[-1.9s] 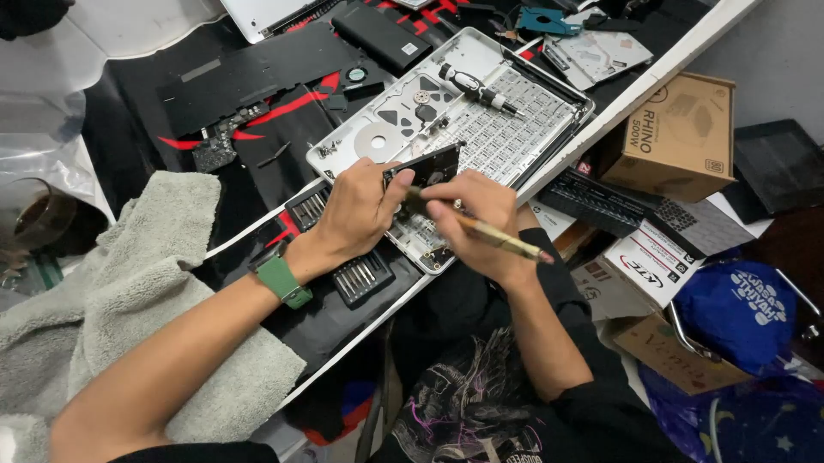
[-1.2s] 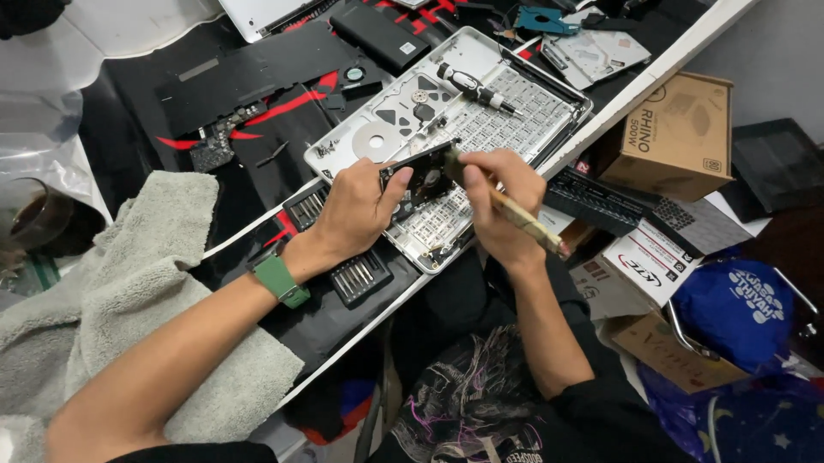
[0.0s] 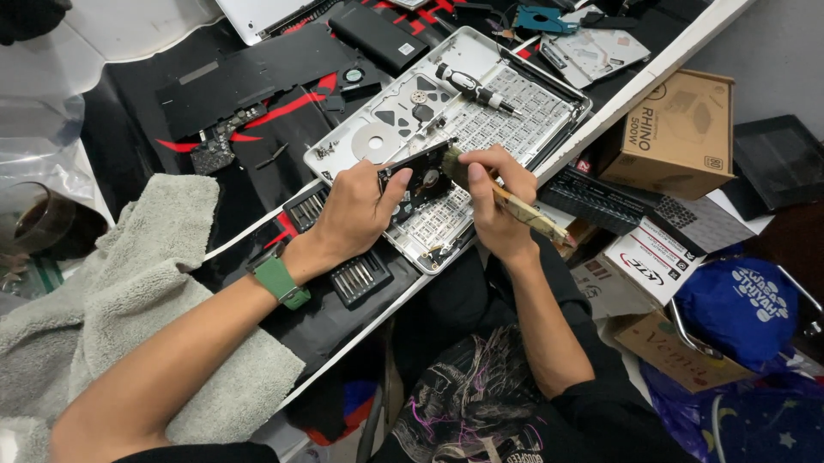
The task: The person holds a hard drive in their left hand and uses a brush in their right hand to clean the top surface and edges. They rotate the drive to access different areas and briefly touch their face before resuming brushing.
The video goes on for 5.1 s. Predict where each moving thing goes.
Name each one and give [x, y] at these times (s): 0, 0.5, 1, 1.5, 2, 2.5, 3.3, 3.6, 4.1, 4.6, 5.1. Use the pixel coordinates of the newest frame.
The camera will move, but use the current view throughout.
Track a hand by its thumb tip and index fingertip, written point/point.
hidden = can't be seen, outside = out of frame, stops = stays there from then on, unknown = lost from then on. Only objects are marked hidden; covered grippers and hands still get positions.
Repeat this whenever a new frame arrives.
wooden-handled paintbrush: [509, 202] [508, 202] [508, 202] [507, 202] [508, 202] [507, 202] [486, 222] [499, 209] [484, 224] [487, 217] [518, 193]
left hand: [401, 167]/[373, 202] [401, 167]/[373, 202] [402, 166]/[373, 203] [403, 167]/[372, 203] [404, 168]/[371, 203] [408, 169]/[375, 204] [414, 174]/[382, 203] [412, 179]/[382, 206] [410, 177]/[382, 205] [416, 177]/[395, 199] [413, 182]/[423, 165]
right hand: [477, 160]/[459, 160] [476, 161]/[458, 160] [474, 160]/[457, 159] [475, 160]/[457, 159] [472, 161]/[456, 160] [473, 162]/[457, 161] [444, 192]/[430, 185] [462, 173]/[446, 166] [437, 192]/[426, 182] [443, 192]/[432, 178] [485, 166]/[461, 185]

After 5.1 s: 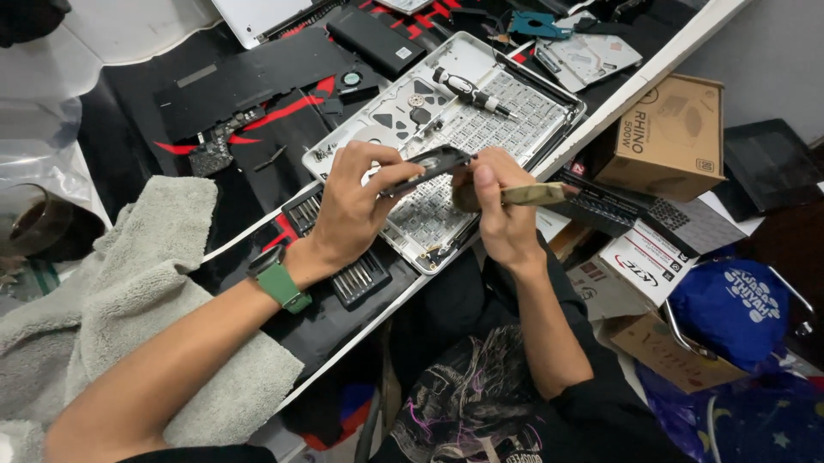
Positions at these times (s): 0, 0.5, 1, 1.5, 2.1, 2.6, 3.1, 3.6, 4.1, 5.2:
wooden-handled paintbrush: [515, 194] [513, 174] [526, 182] [489, 212] [484, 213] stops
left hand: [411, 184]/[421, 167] [424, 195]/[441, 165] [433, 203]/[402, 122] [434, 217]/[423, 143] stops
right hand: [483, 167]/[459, 186] [471, 155]/[480, 198] [499, 159]/[464, 157] [457, 195]/[443, 169] [440, 189]/[429, 178] [424, 192]/[424, 181] stops

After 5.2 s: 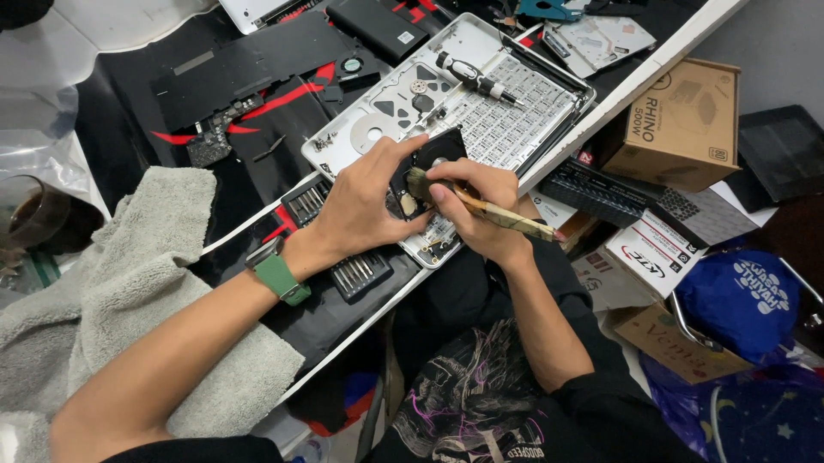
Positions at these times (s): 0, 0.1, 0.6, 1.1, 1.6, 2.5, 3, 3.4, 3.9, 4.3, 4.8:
wooden-handled paintbrush: [483, 208] [483, 209] [483, 208] [483, 208] [512, 189] [517, 187] [517, 186] [517, 186] [481, 216] [490, 202] [464, 216]
right hand: [431, 182]/[425, 174] [431, 182]/[425, 174] [430, 181]/[424, 175] [431, 180]/[425, 174] [472, 148]/[465, 146] [476, 151]/[461, 161] [479, 147]/[459, 155] [480, 147]/[459, 156] [432, 179]/[423, 172] [451, 165]/[451, 147] [407, 197]/[411, 171]

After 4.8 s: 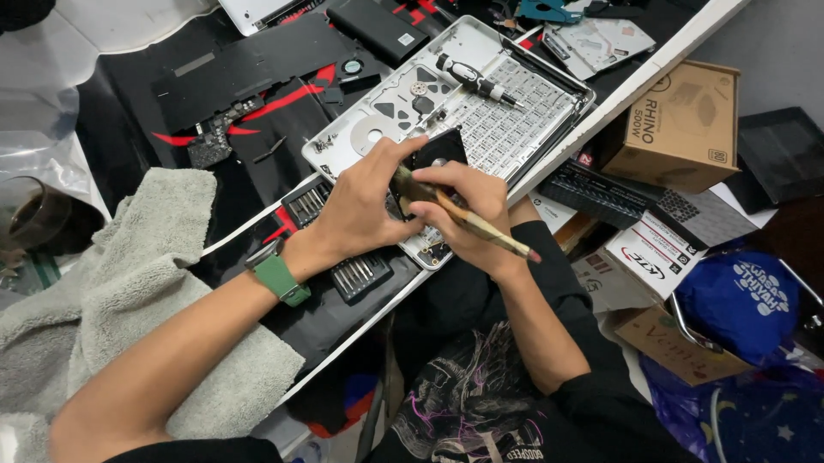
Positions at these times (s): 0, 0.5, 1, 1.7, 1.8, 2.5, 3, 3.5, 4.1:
wooden-handled paintbrush: [463, 217] [472, 220] [477, 216] stops
right hand: [407, 199]/[410, 173] [415, 204]/[417, 187] [429, 190]/[421, 176] [435, 185]/[423, 175] stops

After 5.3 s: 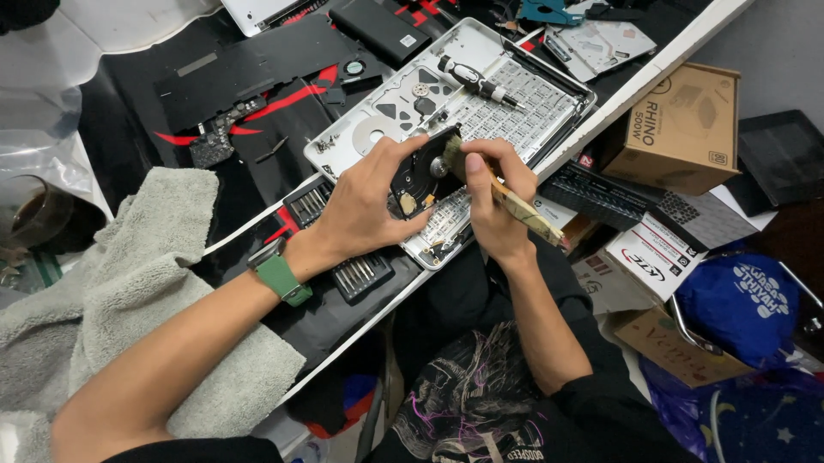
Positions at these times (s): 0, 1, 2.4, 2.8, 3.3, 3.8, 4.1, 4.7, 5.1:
wooden-handled paintbrush: [506, 198] [503, 197] [502, 200] [501, 200] [502, 200] [502, 200] [497, 201] [482, 211] [476, 217]
right hand: [478, 152]/[464, 148] [473, 150]/[461, 145] [469, 154]/[460, 149] [470, 155]/[460, 150] [471, 154]/[462, 151] [472, 155]/[462, 150] [466, 156]/[458, 148] [434, 172]/[430, 161] [424, 188]/[419, 176]

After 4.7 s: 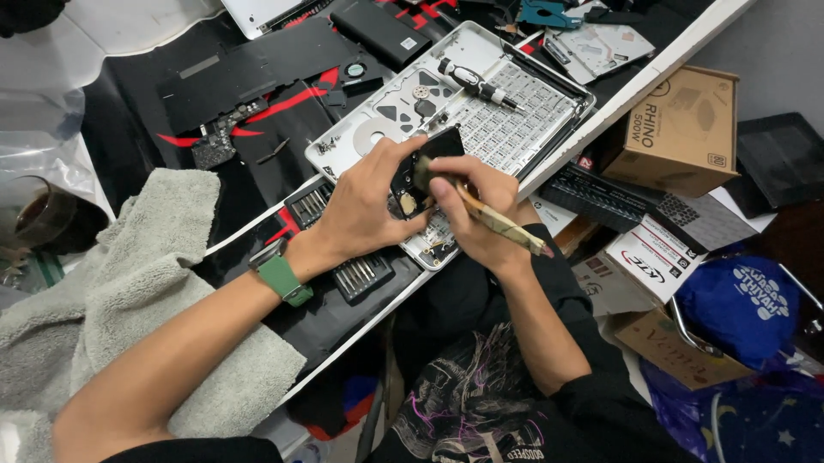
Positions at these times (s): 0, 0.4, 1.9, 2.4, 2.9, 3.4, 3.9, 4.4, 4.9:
wooden-handled paintbrush: [482, 212] [475, 219] [529, 190] [527, 193] [544, 177] [515, 192] [505, 178] [503, 184] [480, 189]
left hand: [427, 206]/[425, 137] [428, 209]/[424, 137] [436, 202]/[425, 142] [425, 206]/[431, 153] [434, 205]/[420, 135] [438, 213]/[427, 144] [435, 213]/[424, 134] [439, 213]/[422, 132] [435, 213]/[416, 133]
right hand: [434, 173]/[429, 163] [424, 189]/[419, 178] [481, 153]/[516, 156] [478, 163]/[515, 162] [521, 134]/[530, 119] [459, 174]/[436, 151] [447, 170]/[446, 153] [435, 177]/[428, 161] [412, 186]/[405, 171]

